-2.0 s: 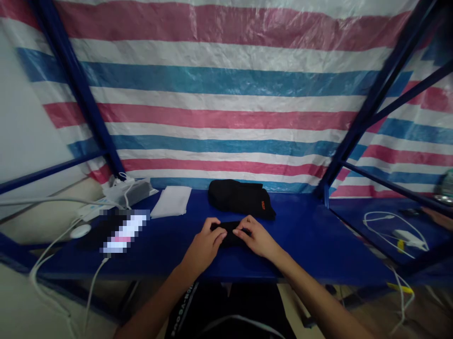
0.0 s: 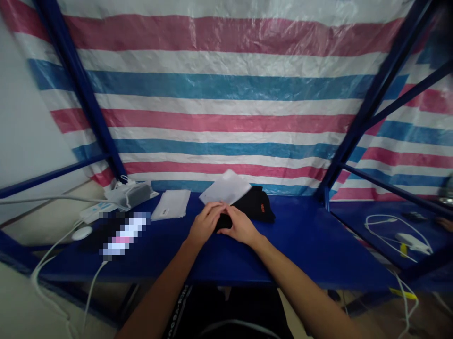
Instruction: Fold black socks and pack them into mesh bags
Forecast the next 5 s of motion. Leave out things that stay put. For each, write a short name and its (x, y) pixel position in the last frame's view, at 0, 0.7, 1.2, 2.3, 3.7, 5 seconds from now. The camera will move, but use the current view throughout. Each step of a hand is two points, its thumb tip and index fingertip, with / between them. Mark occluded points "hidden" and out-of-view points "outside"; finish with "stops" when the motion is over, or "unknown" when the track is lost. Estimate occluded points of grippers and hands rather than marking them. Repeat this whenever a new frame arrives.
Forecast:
black socks: (224, 222) (221, 220) (230, 207) (228, 215) (220, 215) (229, 222)
white mesh bag: (225, 189) (228, 197) (222, 195) (214, 197) (219, 213) (228, 219)
left hand: (215, 212)/(222, 206) (216, 210)/(221, 210) (203, 204)/(207, 202) (203, 211)/(212, 196) (218, 206)/(220, 205) (216, 212)/(220, 212)
right hand: (220, 233)/(220, 202) (220, 229)/(217, 204) (237, 213)/(241, 199) (232, 220)/(235, 203) (226, 221)/(225, 222) (240, 211)/(237, 210)

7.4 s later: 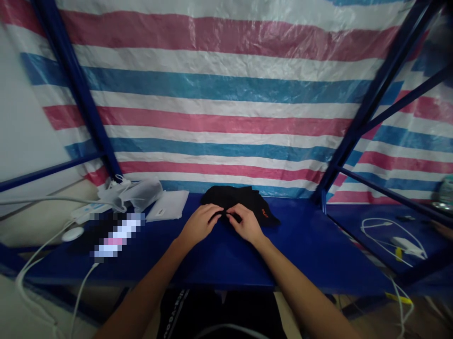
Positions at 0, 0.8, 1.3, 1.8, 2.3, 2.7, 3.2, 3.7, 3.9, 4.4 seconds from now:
black socks: (235, 202) (234, 205) (235, 212) (228, 252) (226, 243) (216, 251) (207, 268) (209, 267) (215, 258) (221, 244)
left hand: (219, 215)/(224, 211) (220, 221)/(228, 213) (218, 227)/(229, 220) (194, 281)/(214, 272) (201, 227)/(207, 225) (198, 242)/(200, 238) (186, 305)/(198, 275) (189, 297)/(202, 287) (205, 255)/(206, 258) (224, 227)/(221, 224)
right hand: (229, 216)/(225, 215) (227, 217)/(233, 220) (227, 234)/(229, 235) (275, 299)/(258, 288) (254, 225)/(252, 223) (243, 232)/(241, 234) (208, 252)/(219, 226) (202, 280)/(201, 236) (213, 261)/(204, 239) (234, 231)/(237, 227)

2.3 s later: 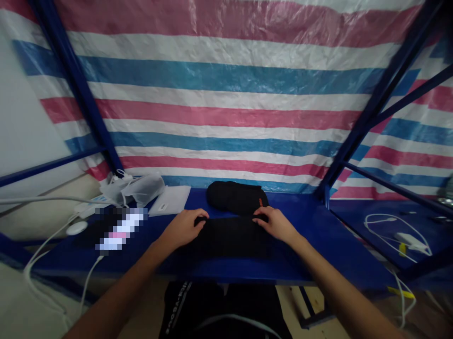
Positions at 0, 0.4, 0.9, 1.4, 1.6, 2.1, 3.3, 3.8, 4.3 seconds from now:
black socks: (228, 237) (218, 246) (211, 261) (213, 260) (218, 252) (223, 238) (230, 235) (233, 232) (237, 241)
left hand: (203, 222)/(209, 220) (201, 237)/(202, 232) (190, 297)/(201, 268) (192, 290)/(205, 281) (207, 249)/(208, 252) (226, 221)/(223, 219) (228, 235)/(230, 234) (237, 246)/(239, 235) (232, 229)/(233, 234)
right hand: (256, 219)/(254, 217) (245, 227)/(243, 228) (210, 246)/(221, 221) (205, 273)/(203, 231) (216, 254)/(206, 233) (236, 226)/(239, 222) (246, 239)/(236, 235) (241, 244)/(235, 233) (240, 230)/(243, 237)

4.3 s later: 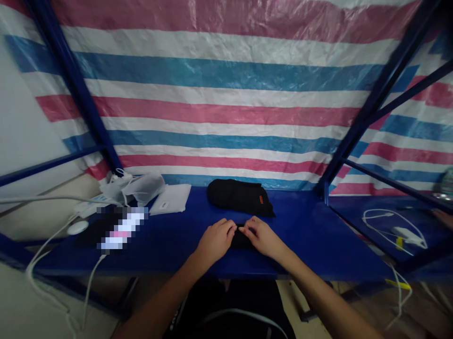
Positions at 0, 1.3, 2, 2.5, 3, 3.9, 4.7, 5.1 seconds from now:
black socks: (239, 237) (240, 203) (230, 208) (226, 206) (223, 210) (236, 201) stops
white mesh bag: (171, 199) (171, 196) (230, 189) (236, 192) (238, 196) (235, 189) stops
left hand: (233, 226)/(235, 231) (187, 198)/(184, 192) (220, 202)/(227, 196) (218, 198)/(218, 194) (219, 205)/(223, 204) (222, 204)/(229, 200) (224, 205)/(231, 200) (220, 203)/(231, 198)
right hand: (242, 227)/(244, 234) (239, 201)/(238, 192) (228, 217)/(227, 194) (228, 215)/(230, 190) (226, 218)/(222, 201) (246, 206)/(243, 192) (242, 207)/(241, 194) (241, 207)/(239, 193)

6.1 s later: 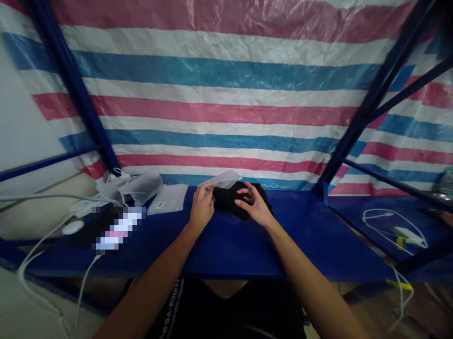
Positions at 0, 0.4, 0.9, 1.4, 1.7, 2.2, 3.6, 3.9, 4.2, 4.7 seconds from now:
black socks: (231, 200) (230, 190) (223, 198) (220, 203) (222, 201) (231, 211) (165, 183) hidden hidden hidden
white mesh bag: (221, 182) (222, 188) (220, 201) (220, 200) (223, 199) (229, 210) (161, 180) (160, 187) stops
left hand: (207, 200)/(217, 183) (229, 212)/(239, 200) (218, 192)/(216, 187) (221, 196)/(222, 194) (208, 186)/(219, 189) (226, 208)/(230, 202) (145, 183)/(152, 181) (144, 190)/(141, 182) (214, 202)/(219, 195) (220, 184)/(224, 182)
right hand: (238, 202)/(244, 182) (240, 194)/(246, 193) (232, 201)/(238, 196) (226, 211)/(230, 212) (234, 207)/(238, 210) (241, 202)/(236, 197) (244, 201)/(245, 195) (243, 207)/(243, 201) (245, 210)/(243, 206) (256, 188)/(252, 185)

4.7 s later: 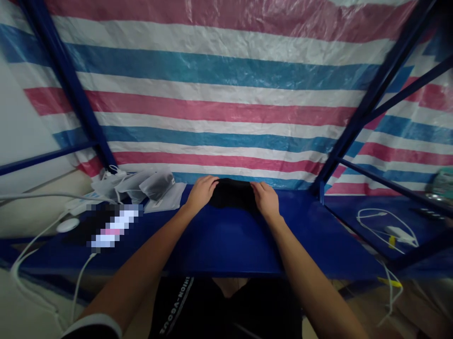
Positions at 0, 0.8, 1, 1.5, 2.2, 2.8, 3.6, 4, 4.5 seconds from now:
black socks: (234, 193) (226, 235) (225, 232) (209, 246) (201, 258) (216, 237) (223, 230) (223, 228) (230, 233)
left hand: (217, 184)/(221, 181) (194, 228)/(201, 219) (201, 213)/(205, 211) (194, 242)/(196, 230) (196, 265)/(203, 255) (226, 227)/(220, 221) (225, 245)/(224, 240) (224, 226)/(226, 223) (224, 236)/(227, 228)
right hand: (253, 188)/(249, 185) (271, 226)/(268, 215) (254, 215)/(252, 206) (229, 235)/(237, 223) (211, 274)/(201, 237) (228, 227)/(232, 223) (239, 238)/(239, 232) (236, 240)/(228, 230) (234, 227)/(235, 230)

